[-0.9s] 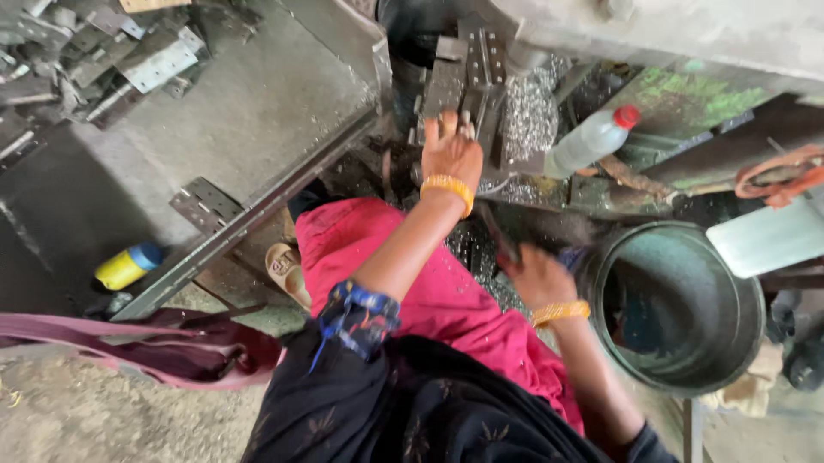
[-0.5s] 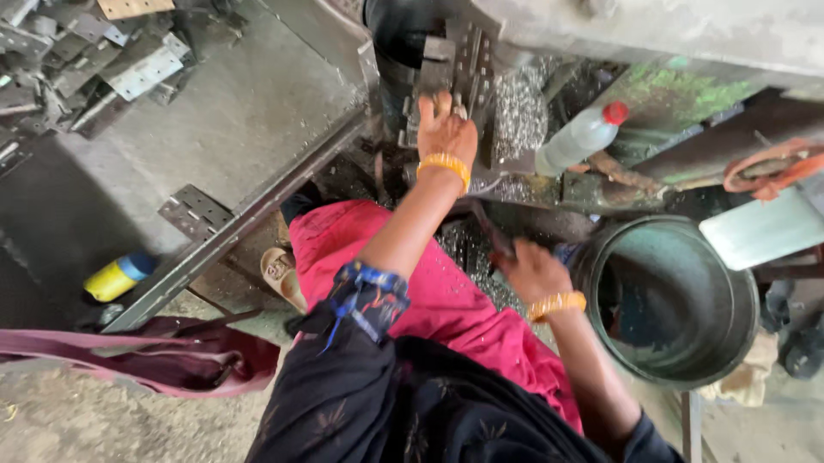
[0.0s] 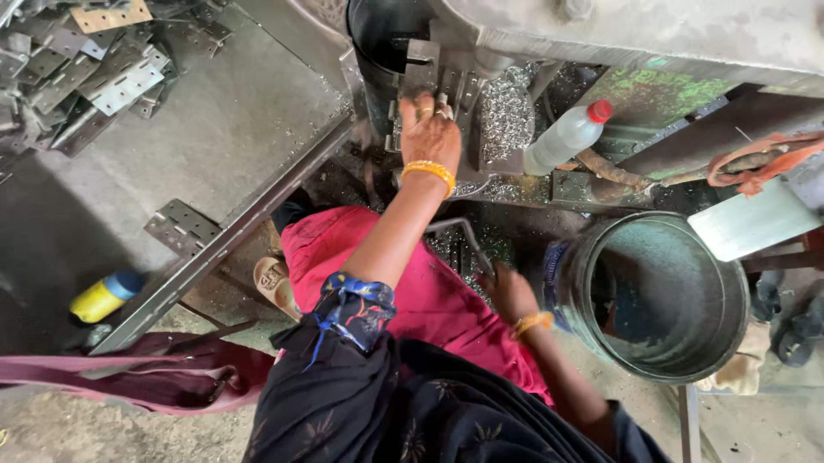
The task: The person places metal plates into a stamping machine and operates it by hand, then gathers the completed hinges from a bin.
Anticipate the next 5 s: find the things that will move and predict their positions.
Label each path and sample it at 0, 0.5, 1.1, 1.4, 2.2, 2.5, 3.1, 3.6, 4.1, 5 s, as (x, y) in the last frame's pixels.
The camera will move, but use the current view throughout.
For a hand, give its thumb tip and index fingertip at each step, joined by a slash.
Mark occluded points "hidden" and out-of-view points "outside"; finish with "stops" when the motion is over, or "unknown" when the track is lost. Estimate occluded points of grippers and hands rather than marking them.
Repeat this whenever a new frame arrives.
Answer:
bent metal lever handle: (469, 234) (469, 233) (468, 218) (474, 214) (471, 229) (475, 220) (463, 233) (486, 228) (470, 221) (471, 219)
dark perforated steel hinge: (182, 228) (182, 228) (182, 228) (182, 228) (182, 228) (182, 228) (182, 228) (175, 213) (223, 161) (355, 36)
perforated steel hinge: hidden hidden hidden (459, 121) (457, 103) (459, 94) (442, 79) (462, 90) stops
left hand: (443, 130)/(441, 116) (447, 107)/(445, 90) (473, 146)/(473, 131) (454, 155)/(447, 145) (446, 139)/(448, 117) (447, 131)/(445, 123) (449, 127)/(440, 116) (236, 197)/(189, 197) (254, 162)/(227, 161) (380, 73)/(385, 36)
right hand: (479, 273)/(492, 274) (473, 272)/(492, 276) (479, 257)/(498, 252) (484, 254)/(505, 248) (485, 273)/(502, 262) (485, 265)/(504, 265) (470, 274)/(489, 273) (510, 246)/(525, 230) (494, 248)/(507, 234) (489, 254)/(505, 234)

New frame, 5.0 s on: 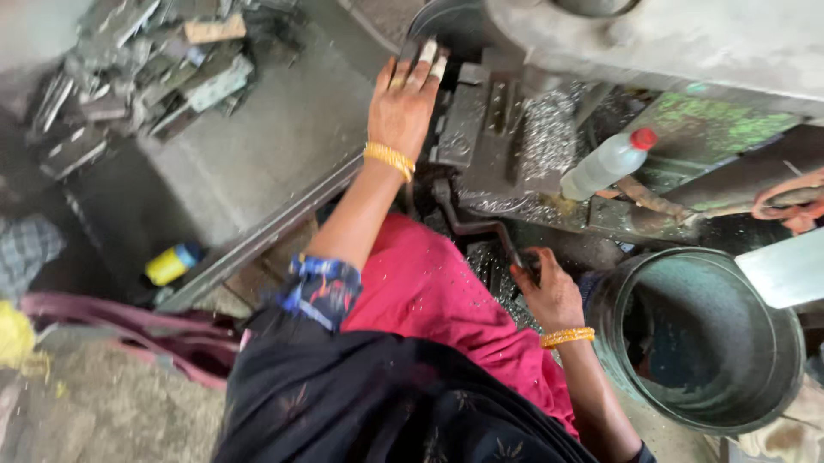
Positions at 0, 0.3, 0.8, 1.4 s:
dark perforated steel hinge: (413, 54) (449, 92) (489, 133) (493, 118)
perforated steel hinge: (505, 105) (505, 105) (502, 93) (506, 76)
left hand: (430, 91)/(437, 59) (504, 193)/(511, 167) (489, 167)/(486, 156) (488, 151)/(490, 130)
right hand: (515, 267)/(533, 251) (516, 262)/(541, 245) (516, 259)/(539, 251) (512, 281)/(530, 279)

